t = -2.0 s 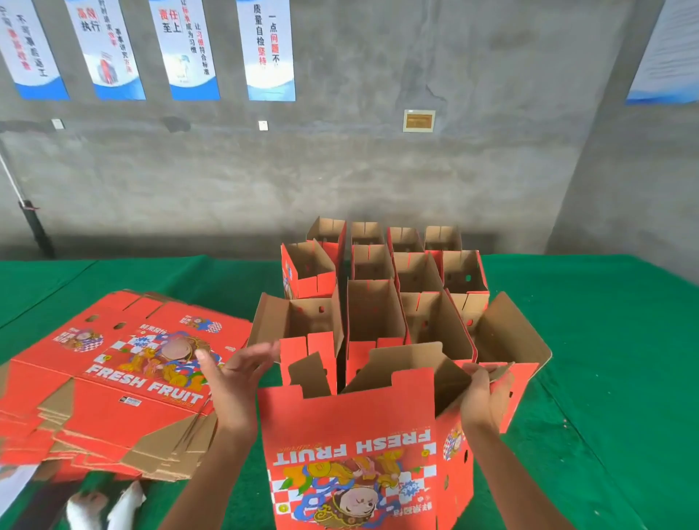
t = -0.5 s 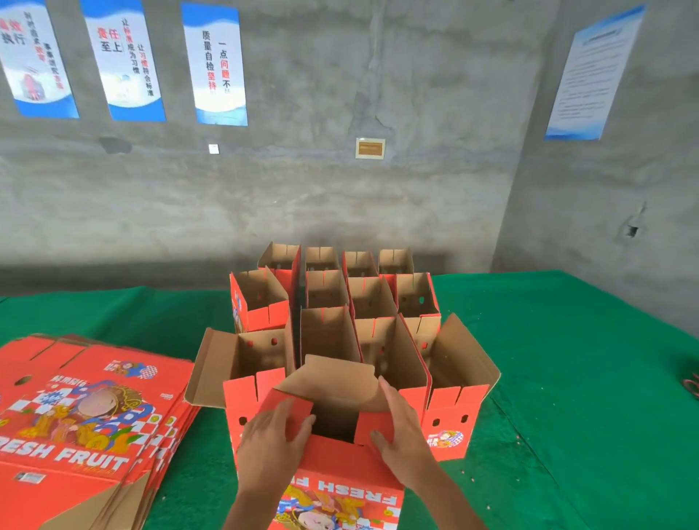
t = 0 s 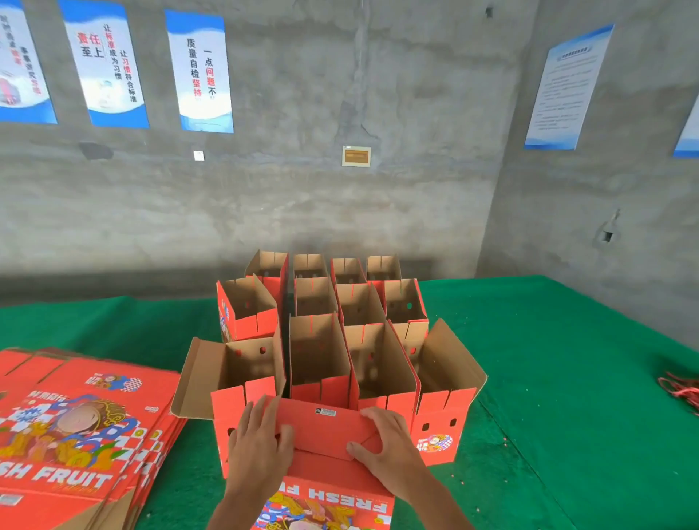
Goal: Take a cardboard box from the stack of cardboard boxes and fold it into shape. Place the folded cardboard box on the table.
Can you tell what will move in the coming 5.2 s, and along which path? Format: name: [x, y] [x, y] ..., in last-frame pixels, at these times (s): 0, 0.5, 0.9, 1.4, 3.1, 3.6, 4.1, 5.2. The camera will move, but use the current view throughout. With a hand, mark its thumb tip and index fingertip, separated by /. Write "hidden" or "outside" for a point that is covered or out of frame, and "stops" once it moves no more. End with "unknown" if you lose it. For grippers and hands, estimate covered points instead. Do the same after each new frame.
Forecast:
red fruit cardboard box: [322, 464] [321, 483] [304, 484] [275, 480] hidden hidden [501, 403] [489, 384]
left hand: [288, 421]/[277, 394] [300, 421]/[278, 398] [277, 424]/[254, 401] [229, 435]/[208, 415] unknown
right hand: [348, 445]/[357, 411] [397, 420]/[393, 429] [379, 466]/[374, 523] [352, 498]/[335, 479] unknown

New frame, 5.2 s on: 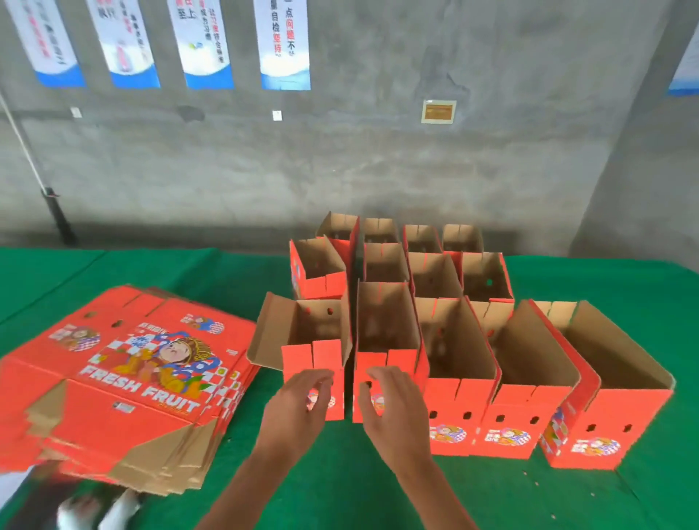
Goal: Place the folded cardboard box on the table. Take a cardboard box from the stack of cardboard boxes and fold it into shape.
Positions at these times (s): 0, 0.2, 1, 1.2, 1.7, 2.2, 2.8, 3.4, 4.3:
red fruit cardboard box: [137, 372] [137, 372] [125, 377] [127, 373] [128, 362] [114, 330] [234, 317] [378, 464] [383, 480]
left hand: [325, 385]/[332, 377] [233, 389]/[240, 382] [43, 409]/[15, 399] [37, 401]/outside outside/[7, 398] [28, 384]/[10, 377] [49, 269]/[51, 298] [240, 374]/[247, 366] [268, 391]/[295, 371]
right hand: [363, 386]/[367, 376] [280, 396]/[286, 382] [137, 433]/[161, 406] [138, 436]/[187, 393] [150, 431]/[194, 380] [163, 346]/[166, 313] [358, 243]/[369, 220] [481, 411]/[478, 408] [516, 414]/[518, 410]

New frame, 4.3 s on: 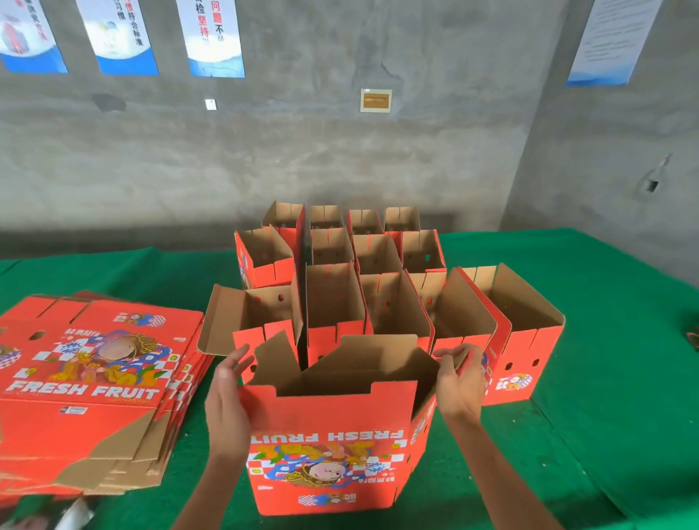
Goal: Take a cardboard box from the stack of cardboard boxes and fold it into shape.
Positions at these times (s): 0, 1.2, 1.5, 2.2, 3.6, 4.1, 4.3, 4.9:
red fruit cardboard box: [339, 432] [372, 435] [373, 438] [371, 439] [442, 459] [631, 433] [641, 446] [590, 399]
left hand: [222, 365]/[248, 347] [341, 392]/[349, 360] [319, 386]/[321, 347] [357, 379]/[329, 352] [369, 385]/[362, 421] [578, 377]/[580, 403] [640, 406]/[580, 357] [601, 424]/[598, 372]
right hand: [446, 358]/[447, 355] [403, 386]/[410, 342] [417, 356]/[403, 356] [393, 384]/[410, 361] [510, 406]/[515, 415] [616, 425]/[591, 400] [640, 480]/[605, 438] [589, 476]/[570, 448]

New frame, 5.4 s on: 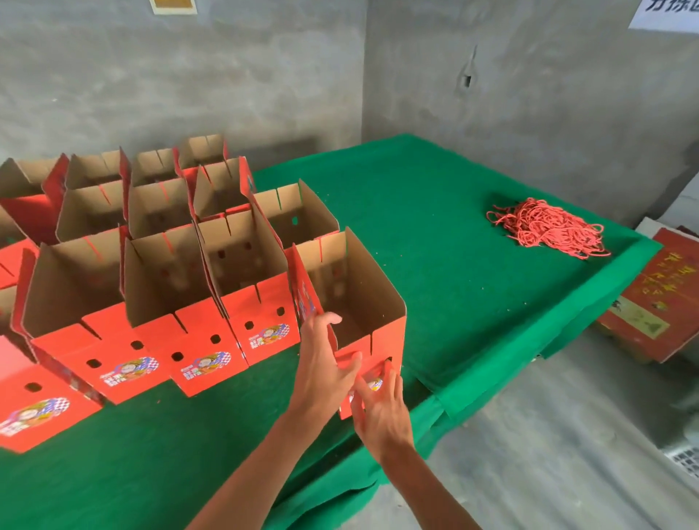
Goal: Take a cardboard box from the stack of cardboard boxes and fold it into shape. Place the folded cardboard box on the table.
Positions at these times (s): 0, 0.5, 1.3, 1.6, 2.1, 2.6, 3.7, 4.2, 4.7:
red fruit cardboard box: [349, 311] [339, 288] [317, 255] [313, 256] [323, 257] stops
red fruit cardboard box: [249, 282] [249, 282] [249, 282] [249, 282] [249, 282] [245, 273] [243, 253] [240, 248] [238, 236]
red fruit cardboard box: [180, 306] [180, 306] [180, 306] [180, 306] [180, 306] [176, 308] [181, 299] [183, 303] [199, 313]
left hand: [355, 355]/[341, 322] [346, 323]/[332, 296] [313, 273]/[303, 267] [286, 287]/[297, 263] [177, 309]/[179, 281] [178, 325]/[182, 296] [186, 311]/[185, 311] [166, 247]/[167, 232] [180, 243]/[170, 208]
right hand: [359, 403]/[353, 373] [348, 366]/[342, 347] [315, 319]/[317, 300] [317, 312]/[319, 298] [238, 321]/[239, 304] [229, 321]/[224, 281] [227, 292]/[241, 279] [236, 301]/[230, 296] [240, 290]/[232, 296]

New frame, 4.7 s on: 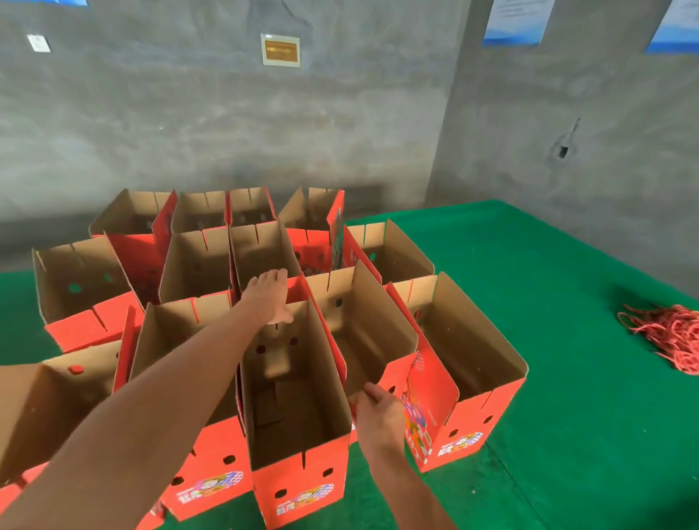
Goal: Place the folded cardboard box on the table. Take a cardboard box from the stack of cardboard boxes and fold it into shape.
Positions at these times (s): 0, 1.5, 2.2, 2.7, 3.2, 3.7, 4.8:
red fruit cardboard box: [366, 328] [340, 290] [315, 306] stops
red fruit cardboard box: [295, 410] [298, 404] [271, 425] stops
left hand: [289, 318]/[283, 274] [282, 328]/[280, 291] [222, 345]/[221, 329] outside unknown
right hand: [366, 407]/[355, 412] [322, 342]/[320, 335] [255, 352]/[250, 340] outside outside outside unknown

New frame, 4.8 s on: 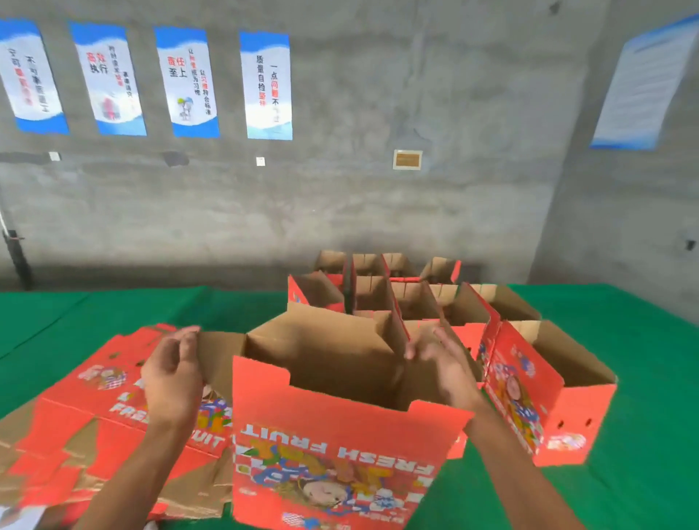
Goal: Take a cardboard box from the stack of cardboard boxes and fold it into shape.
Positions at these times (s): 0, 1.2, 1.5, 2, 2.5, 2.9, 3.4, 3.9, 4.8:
red fruit cardboard box: [339, 426] [389, 480] [388, 477] [382, 477] [381, 496] [379, 483] [349, 475] [457, 496] [527, 458]
left hand: [190, 335]/[201, 330] [350, 426]/[338, 403] [348, 439]/[326, 394] [340, 444]/[345, 402] [366, 447]/[353, 408] [353, 426]/[332, 401] [322, 423]/[307, 396] [383, 433]/[380, 457] [542, 433]/[521, 414]
right hand: [427, 342]/[417, 346] [459, 395]/[448, 408] [464, 403]/[443, 405] [429, 431]/[426, 399] [404, 459]/[409, 420] [457, 417]/[458, 431] [448, 500]/[423, 467] [503, 407]/[500, 424] [544, 521]/[545, 498]

